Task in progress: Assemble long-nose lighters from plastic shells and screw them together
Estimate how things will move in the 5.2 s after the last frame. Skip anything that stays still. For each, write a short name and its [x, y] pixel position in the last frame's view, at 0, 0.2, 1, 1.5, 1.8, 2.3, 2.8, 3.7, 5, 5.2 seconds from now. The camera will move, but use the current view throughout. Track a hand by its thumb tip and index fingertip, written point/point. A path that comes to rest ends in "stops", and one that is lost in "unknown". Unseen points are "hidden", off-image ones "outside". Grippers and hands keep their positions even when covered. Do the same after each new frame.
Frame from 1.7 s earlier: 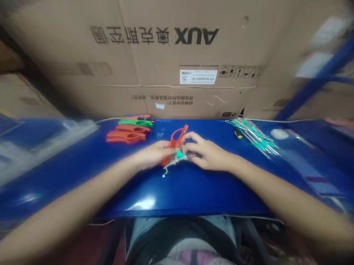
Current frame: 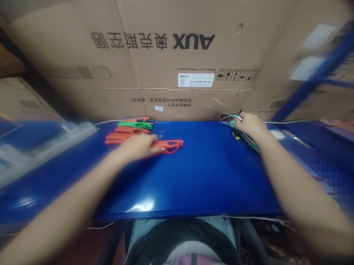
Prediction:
orange plastic lighter shell: [165, 146] [165, 147] [153, 147] [135, 119] stops
left hand: [164, 148]/[153, 147] [162, 151]/[152, 148] [145, 153]/[147, 149] [130, 124]/[132, 117] [158, 129]/[167, 125] [168, 149]/[170, 150] [140, 133]/[137, 134] unknown
right hand: [236, 121]/[238, 122] [240, 124]/[242, 124] [201, 133]/[200, 132] [193, 143]/[192, 142] [193, 142]/[191, 141] [191, 143]/[191, 144] [185, 146]/[188, 142] [185, 149]/[189, 147] [192, 159]/[198, 154] [193, 156]/[191, 148]

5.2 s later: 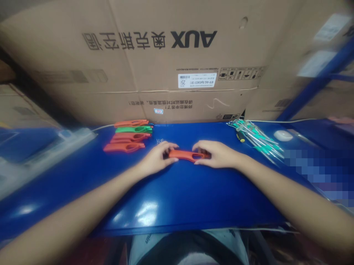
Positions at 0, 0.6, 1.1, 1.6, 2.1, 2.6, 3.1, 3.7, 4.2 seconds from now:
orange lighter shell half: [186, 157] [194, 166] [195, 170] [193, 170] [192, 169] [190, 165] stops
left hand: [177, 159]/[178, 148] [175, 157]/[179, 150] [181, 162]/[181, 155] [183, 169]/[188, 161] [179, 166]/[187, 160] [178, 161]/[184, 160] [183, 168]/[189, 157] [183, 170]/[190, 163] [183, 170]/[190, 162]
right hand: [196, 163]/[194, 153] [200, 154]/[203, 158] [206, 161]/[201, 159] [202, 161]/[201, 160] [204, 163]/[204, 160] [201, 160]/[200, 159] stops

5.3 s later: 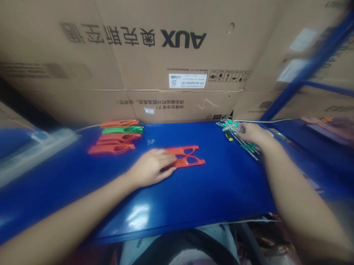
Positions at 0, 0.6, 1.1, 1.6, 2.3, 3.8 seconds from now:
metal lighter nozzle with green fitting and wires: [239, 128] [232, 123] [199, 150] [199, 152] [197, 153] [200, 152]
left hand: [174, 168]/[178, 162] [167, 167]/[173, 164] [169, 155]/[168, 141] [169, 158]/[172, 154] [170, 157]/[172, 143] [172, 157]/[173, 157]
right hand: [238, 136]/[238, 134] [230, 125]/[232, 125] [197, 151]/[197, 152] [194, 153]/[195, 153] [194, 155]/[192, 154] [199, 156]/[197, 154]

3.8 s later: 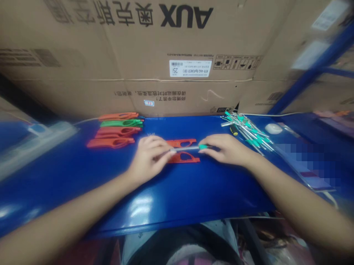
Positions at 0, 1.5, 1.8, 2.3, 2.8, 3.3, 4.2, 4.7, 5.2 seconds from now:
metal lighter nozzle with green fitting and wires: [202, 147] [197, 156] [200, 150] [205, 156] [203, 158] [202, 160] [196, 158] [194, 161] [195, 162]
left hand: [172, 152]/[173, 152] [183, 162]/[182, 156] [180, 164]/[181, 151] [173, 155]/[177, 150] [174, 158]/[178, 155] [174, 157]/[179, 154] [179, 157]/[181, 159] [181, 162]/[181, 164] [181, 161]/[180, 162]
right hand: [201, 151]/[198, 149] [195, 157]/[191, 158] [200, 152]/[195, 153] [205, 156]/[204, 158] [204, 160]/[198, 161] [204, 162]/[198, 163] [199, 160]/[192, 157] [199, 163]/[192, 162] [199, 162]/[192, 161]

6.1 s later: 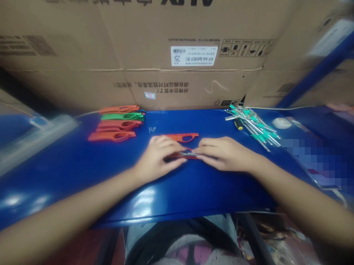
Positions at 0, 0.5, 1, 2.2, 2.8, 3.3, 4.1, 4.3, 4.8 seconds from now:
metal lighter nozzle with green fitting and wires: [196, 156] [193, 157] [193, 156] [206, 151] [208, 148] [207, 152] [205, 151] [206, 151] [205, 154]
left hand: [185, 160]/[186, 152] [185, 159]/[185, 158] [185, 159]/[186, 159] [177, 148]/[178, 149] [176, 147]/[178, 148] [175, 152]/[180, 150] stops
right hand: [201, 157]/[193, 155] [199, 159]/[191, 156] [197, 160]/[189, 157] [196, 152]/[212, 156] [199, 149]/[213, 153] [198, 153]/[208, 152] [201, 151]/[206, 155] [202, 151]/[206, 155] [202, 154]/[207, 157]

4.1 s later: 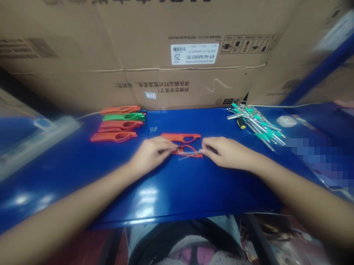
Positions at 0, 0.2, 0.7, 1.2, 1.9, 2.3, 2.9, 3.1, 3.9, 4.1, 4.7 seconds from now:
left hand: [175, 150]/[180, 149] [175, 150]/[180, 149] [175, 151]/[180, 151] [176, 152]/[180, 152] [178, 155]/[183, 154] [179, 157]/[183, 156] [181, 154]/[184, 153] [181, 154]/[184, 154] [178, 158]/[180, 159] [178, 158]/[181, 159] [177, 162]/[183, 159]

